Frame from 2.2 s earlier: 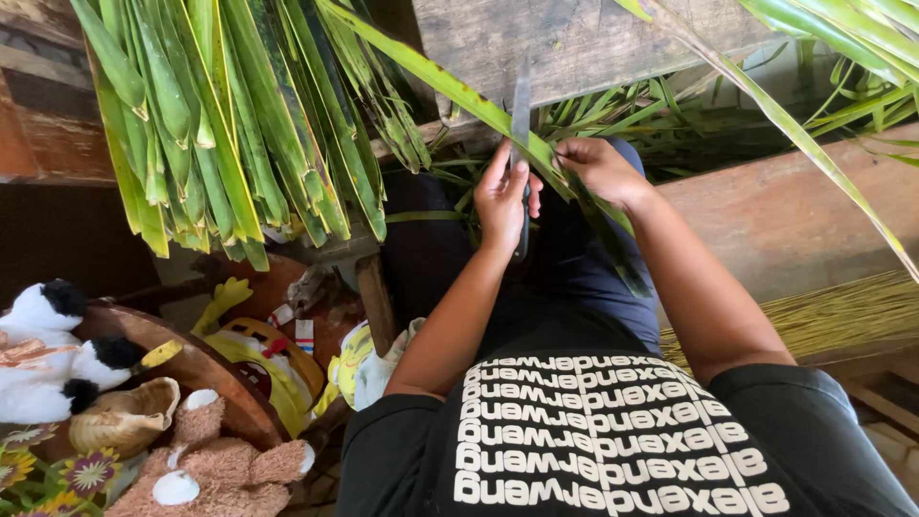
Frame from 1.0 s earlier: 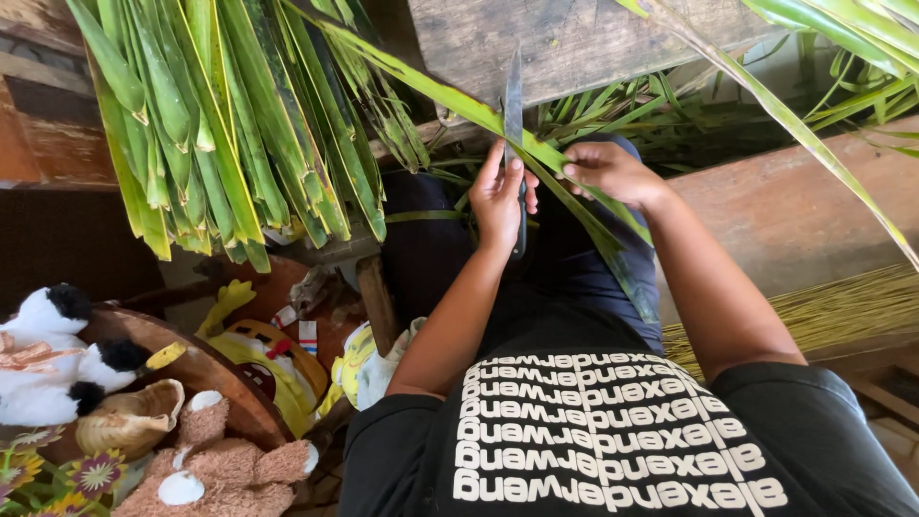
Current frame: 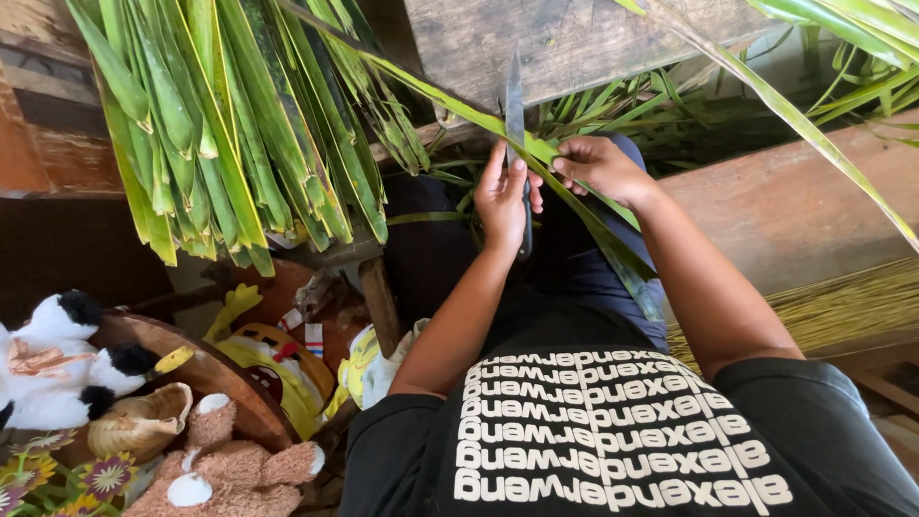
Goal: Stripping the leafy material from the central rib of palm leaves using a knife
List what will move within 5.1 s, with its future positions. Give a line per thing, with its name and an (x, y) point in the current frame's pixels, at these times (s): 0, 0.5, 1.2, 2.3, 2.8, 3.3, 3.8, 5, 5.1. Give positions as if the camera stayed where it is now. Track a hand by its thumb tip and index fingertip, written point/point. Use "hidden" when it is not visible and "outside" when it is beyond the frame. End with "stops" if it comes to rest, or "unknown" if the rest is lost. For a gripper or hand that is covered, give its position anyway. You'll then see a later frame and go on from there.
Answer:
knife with black handle: (515, 151) (520, 153) (510, 147) (500, 152) (523, 153) (470, 138) (489, 180) (550, 165) (551, 165)
palm leaf with central rib: (517, 138) (519, 143) (519, 146) (521, 145) (523, 144) (503, 133) (522, 112) (532, 121) (536, 123)
left hand: (519, 162)/(499, 136) (525, 168)/(506, 140) (515, 162)/(494, 136) (505, 163)/(486, 134) (522, 168)/(509, 131) (473, 135)/(448, 103) (502, 189)/(460, 163) (546, 181)/(531, 131) (547, 182)/(531, 130)
right hand: (556, 165)/(555, 165) (551, 158)/(547, 159) (562, 165)/(562, 167) (553, 158)/(553, 154) (532, 148)/(531, 147) (578, 167)/(572, 170) (542, 118)/(551, 127) (561, 150)/(560, 152) (567, 149)/(562, 153)

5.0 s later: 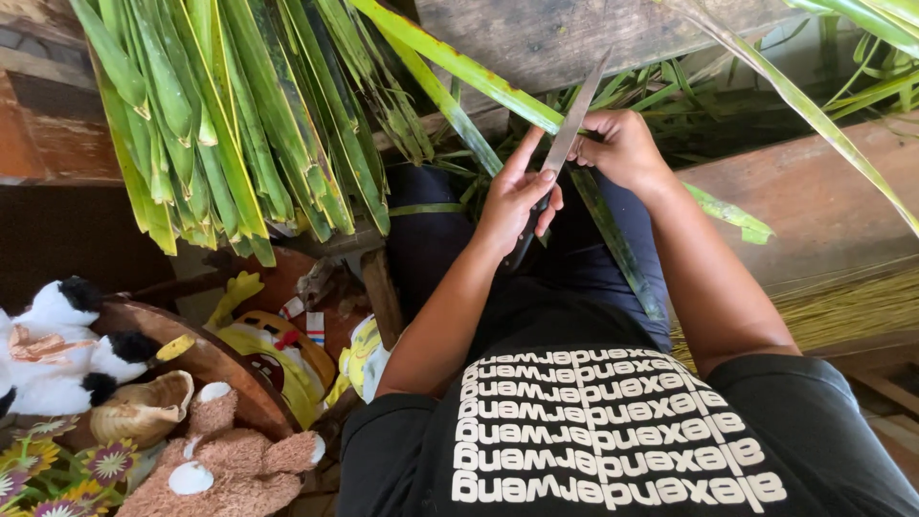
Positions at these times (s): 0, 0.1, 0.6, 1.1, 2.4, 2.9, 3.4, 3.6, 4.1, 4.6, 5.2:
knife with black handle: (556, 158) (557, 158) (550, 156) (542, 152) (547, 156) (538, 148) (515, 131) (532, 134) (525, 136) (515, 134) (526, 143)
palm leaf with central rib: (538, 112) (542, 114) (544, 119) (542, 118) (542, 127) (538, 139) (527, 120) (537, 125) (534, 126) (530, 134) (532, 137)
left hand: (551, 174)/(538, 123) (553, 176)/(537, 121) (545, 168)/(533, 118) (535, 160)/(532, 124) (544, 168)/(538, 131) (536, 159)/(526, 126) (516, 147)/(501, 112) (530, 154)/(518, 118) (526, 150)/(513, 119) (517, 151)/(503, 122) (529, 159)/(515, 130)
right hand: (568, 143)/(566, 144) (574, 142)/(568, 145) (561, 135)/(559, 141) (563, 138)/(561, 135) (571, 151)/(566, 148) (569, 160)/(562, 149) (571, 152)/(559, 139) (555, 153)/(546, 146) (567, 151)/(561, 156) (577, 168)/(573, 157) (554, 157)/(540, 151)

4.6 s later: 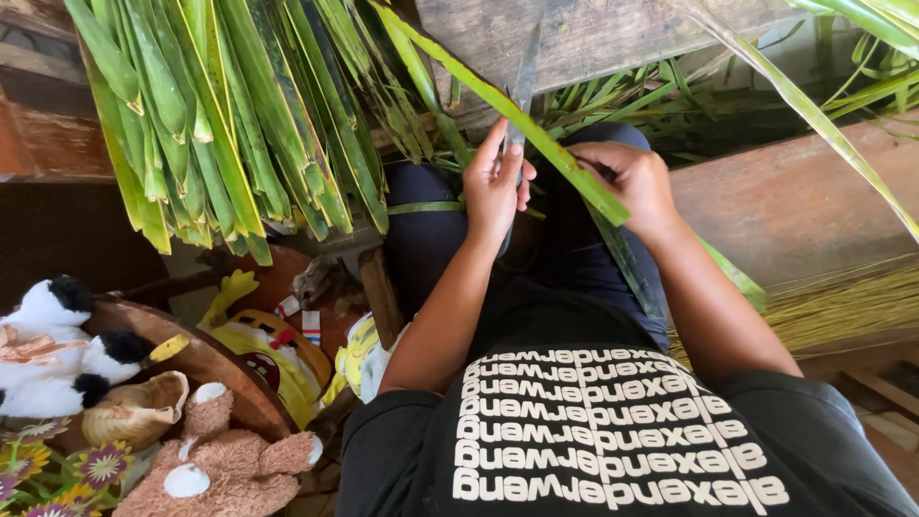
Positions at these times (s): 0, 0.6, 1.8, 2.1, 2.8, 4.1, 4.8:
knife with black handle: (515, 132) (527, 140) (473, 126) (492, 145) (516, 152) (535, 153) (547, 155)
left hand: (518, 149)/(504, 120) (530, 157)/(516, 128) (478, 136)/(459, 112) (513, 158)/(474, 126) (515, 176)/(476, 137) (535, 166)/(516, 111) (541, 177)/(520, 111)
right hand: (578, 166)/(574, 155) (555, 155)/(540, 149) (574, 149)/(560, 142) (567, 142)/(555, 133) (542, 138)/(535, 134) (558, 166)/(571, 180) (567, 153)/(561, 164)

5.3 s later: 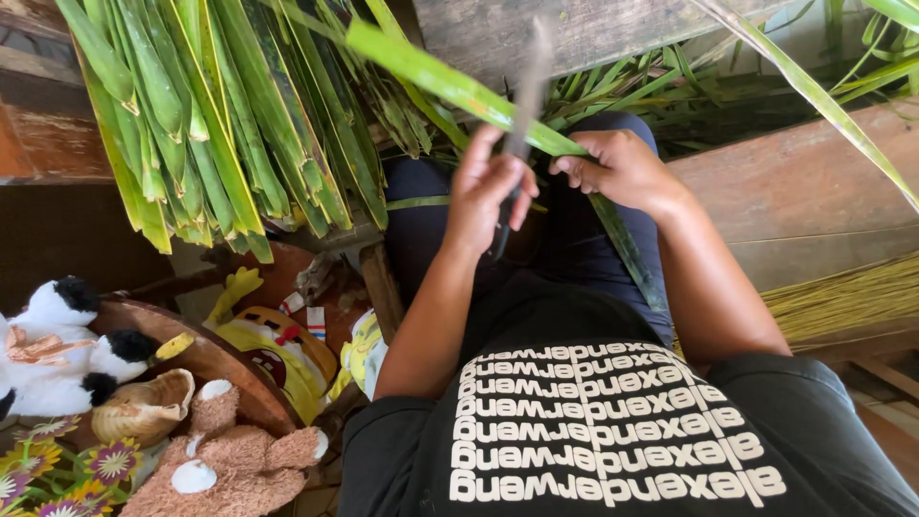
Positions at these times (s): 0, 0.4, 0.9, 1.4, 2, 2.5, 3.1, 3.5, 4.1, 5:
knife with black handle: (517, 144) (557, 164) (546, 159) (538, 147) (532, 152) (525, 147) (527, 146) (483, 131) (501, 129) (523, 127)
palm leaf with central rib: (491, 108) (496, 103) (507, 111) (507, 117) (509, 115) (509, 110) (518, 104) (493, 116) (506, 109) (522, 112)
left hand: (513, 161)/(510, 118) (543, 189)/(541, 130) (538, 176)/(535, 128) (529, 161)/(531, 124) (529, 163)/(524, 131) (523, 157)/(517, 124) (523, 163)/(516, 116) (484, 139)/(472, 102) (500, 149)/(484, 108) (526, 156)/(505, 112)
right hand: (562, 165)/(572, 180) (577, 157)/(566, 163) (561, 149)/(570, 154) (556, 149)/(559, 147) (552, 163)/(550, 166) (543, 159)/(543, 164) (547, 154)/(539, 144) (540, 168)/(530, 153) (553, 160)/(530, 137) (551, 137)/(527, 125)

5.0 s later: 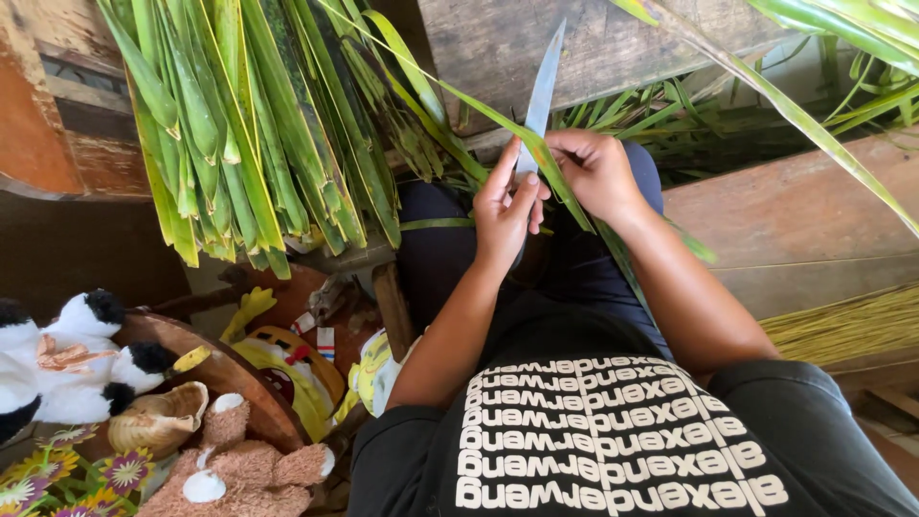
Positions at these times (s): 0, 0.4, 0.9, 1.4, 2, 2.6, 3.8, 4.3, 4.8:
knife with black handle: (530, 151) (510, 151) (514, 155) (509, 153) (507, 165) (442, 162) (531, 173) (473, 167) (464, 170)
palm leaf with central rib: (528, 138) (522, 145) (524, 150) (522, 149) (520, 161) (453, 158) (557, 181) (487, 167) (478, 170)
left hand: (533, 178)/(513, 137) (516, 169)/(495, 134) (522, 173)/(500, 138) (514, 168)/(495, 133) (535, 176)/(512, 158) (488, 167)/(474, 160) (560, 199)/(546, 181) (505, 185)/(489, 180) (491, 187)/(478, 188)
right hand: (556, 161)/(534, 149) (561, 164)/(548, 159) (553, 166)/(538, 154) (563, 165)/(546, 156) (564, 178)/(551, 172) (618, 194)/(624, 184) (548, 236)/(564, 228) (597, 226)/(613, 198) (616, 214)/(618, 190)

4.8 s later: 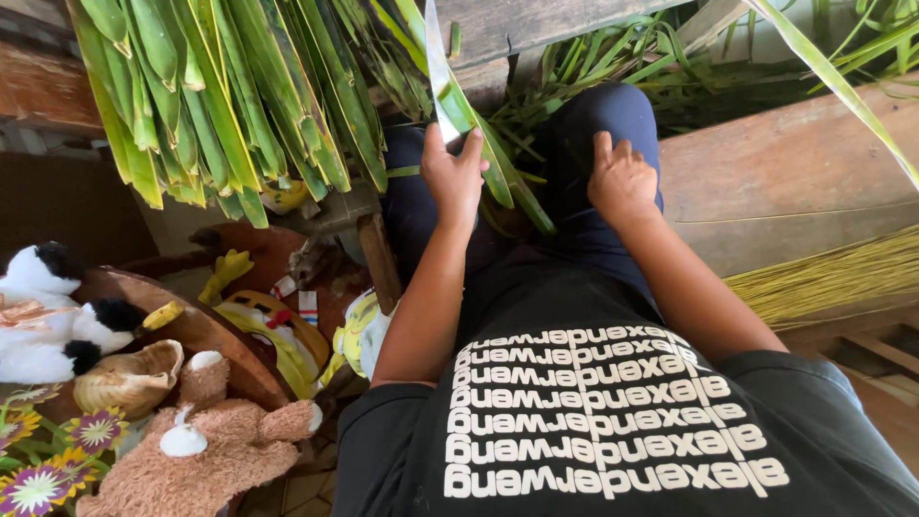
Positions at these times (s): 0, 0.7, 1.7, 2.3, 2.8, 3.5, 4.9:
knife with black handle: (448, 115) (418, 125) (438, 106) (491, 117) (526, 154) (508, 155) (569, 180)
palm leaf with central rib: (462, 115) (433, 124) (453, 110) (529, 112) (572, 104) (540, 147) (588, 150)
left hand: (477, 133)/(463, 136) (449, 138)/(437, 144) (466, 127)/(449, 125) (517, 150)/(500, 130) (524, 175)/(519, 155) (507, 169)/(510, 148) (563, 195)/(560, 145)
right hand: (604, 171)/(608, 145) (458, 160)/(474, 117) (492, 143)/(480, 126) (530, 125)/(537, 124) (570, 120)/(573, 117) (566, 181)/(559, 191) (587, 164)/(608, 176)

